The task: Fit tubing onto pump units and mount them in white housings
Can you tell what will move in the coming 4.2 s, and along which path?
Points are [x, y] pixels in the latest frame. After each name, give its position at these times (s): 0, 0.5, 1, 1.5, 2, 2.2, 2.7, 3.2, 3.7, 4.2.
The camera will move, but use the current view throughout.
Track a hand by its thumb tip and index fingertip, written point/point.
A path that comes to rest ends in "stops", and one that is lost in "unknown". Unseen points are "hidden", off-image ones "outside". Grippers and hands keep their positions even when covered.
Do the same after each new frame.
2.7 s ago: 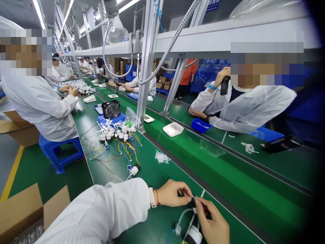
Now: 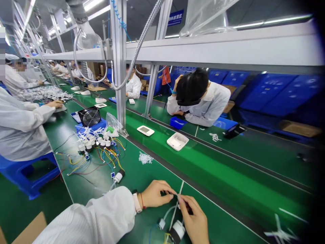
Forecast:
pump unit with tubing and wires: [177, 230] [178, 227] [181, 214] [179, 212] [178, 215] [178, 218] [176, 227] [173, 239] outside [182, 215]
white plastic housing: [178, 141] [178, 141] [178, 141] [193, 152] [195, 162] [198, 163] [193, 197] [174, 208] [184, 222] [184, 222]
left hand: [173, 197]/[177, 194] [176, 226]/[179, 219] [170, 205]/[178, 199] [171, 196]/[172, 194] [174, 194]/[178, 196] [173, 195]/[179, 195] [176, 208]/[183, 202] [157, 213]/[149, 210] outside/[169, 243] [178, 206]/[176, 204]
right hand: [179, 199]/[177, 196] [186, 192]/[184, 193] [188, 164]/[187, 161] [186, 159]/[187, 157] [203, 169]/[211, 166] [205, 171]/[212, 168] [205, 208]/[212, 198] [185, 216]/[191, 202] outside/[147, 238] [181, 232]/[175, 227]

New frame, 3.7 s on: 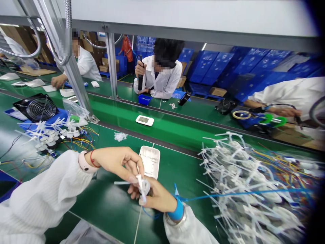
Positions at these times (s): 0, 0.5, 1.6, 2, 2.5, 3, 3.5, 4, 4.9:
pump unit with tubing and wires: [143, 189] [151, 162] [149, 151] [146, 151] [144, 152] [149, 152] [150, 153] [150, 156] [151, 156]
left hand: [135, 186]/[141, 180] [147, 156]/[146, 156] [142, 152]/[143, 151] [143, 154]/[143, 152] [142, 162]/[144, 152] [143, 162]/[144, 153] stops
right hand: [138, 206]/[129, 188] [152, 173]/[149, 173] [147, 155]/[150, 149] [145, 154]/[143, 155] [143, 158]/[142, 159] [152, 155]/[150, 155] [154, 158]/[154, 157] [156, 162]/[157, 163] [158, 166]/[156, 165]

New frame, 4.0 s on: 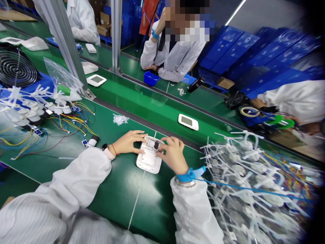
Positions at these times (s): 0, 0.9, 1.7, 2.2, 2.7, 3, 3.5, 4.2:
pump unit with tubing and wires: [153, 144] [153, 145] [155, 144] [153, 144] [163, 123] hidden hidden hidden
white plastic housing: [149, 155] [150, 155] [154, 155] [153, 154] [159, 118] [160, 105] [161, 77] [161, 77]
left hand: [143, 153]/[147, 144] [144, 152]/[147, 144] [154, 166]/[160, 159] [157, 165]/[161, 153] [155, 165]/[160, 160] [154, 161]/[158, 157] [153, 160]/[154, 156] [86, 162]/[81, 163]
right hand: [158, 151]/[159, 153] [160, 156]/[158, 154] [167, 140]/[166, 135] [152, 139]/[148, 137] [168, 116]/[164, 118] [161, 104]/[160, 106] [134, 117]/[135, 117] [129, 122]/[129, 123]

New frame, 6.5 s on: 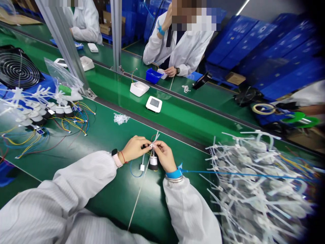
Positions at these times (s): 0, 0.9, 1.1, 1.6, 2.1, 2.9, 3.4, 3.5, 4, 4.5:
right hand: [154, 145]/[153, 146] [153, 147]/[153, 149] [155, 146]/[153, 148] [156, 145]/[153, 148] [156, 145]/[154, 149] [156, 145]/[154, 149] [156, 145]/[153, 149] [156, 145]/[153, 149] [155, 145]/[152, 149] [170, 139]/[164, 142]

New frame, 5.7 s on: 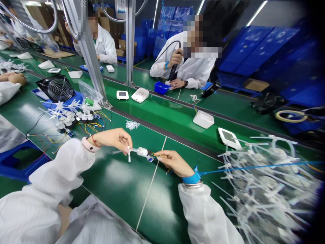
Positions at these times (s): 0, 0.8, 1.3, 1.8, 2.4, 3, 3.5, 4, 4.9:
pump unit with tubing and wires: [143, 152] [134, 160] [135, 159] [134, 160] [135, 186] [149, 156] [152, 141] [153, 141] [150, 142]
white plastic housing: [141, 96] [141, 96] [149, 106] [157, 115] [151, 150] [151, 150] [151, 153] stops
left hand: [130, 152]/[130, 151] [139, 145]/[139, 149] [140, 145]/[140, 148] [138, 146]/[138, 149] [145, 180]/[144, 182] [150, 144]/[149, 144] [145, 141]/[146, 139] [146, 141]/[149, 138] [146, 142]/[149, 139]
right hand: [157, 157]/[154, 156] [149, 112]/[150, 108] [154, 107]/[155, 108] [163, 121]/[164, 118] [164, 159]/[149, 154] [151, 156]/[148, 161] [159, 145]/[159, 143] [159, 144]/[159, 144] [149, 145]/[147, 142]

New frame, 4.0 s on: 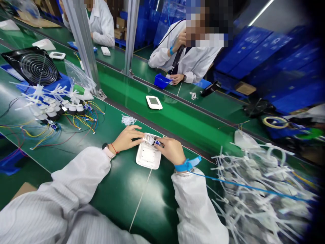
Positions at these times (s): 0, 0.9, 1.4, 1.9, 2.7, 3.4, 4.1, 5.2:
left hand: [143, 141]/[146, 137] [143, 141]/[146, 138] [143, 151]/[148, 130] [142, 150]/[148, 132] [145, 149]/[150, 132] [152, 142]/[151, 142] [150, 150]/[154, 144] [135, 130]/[137, 125]
right hand: [156, 144]/[156, 143] [146, 145]/[144, 142] [144, 146]/[142, 147] [142, 147]/[142, 148] [158, 142]/[156, 142] [156, 148]/[156, 146] [157, 150]/[154, 146] [147, 136]/[146, 135]

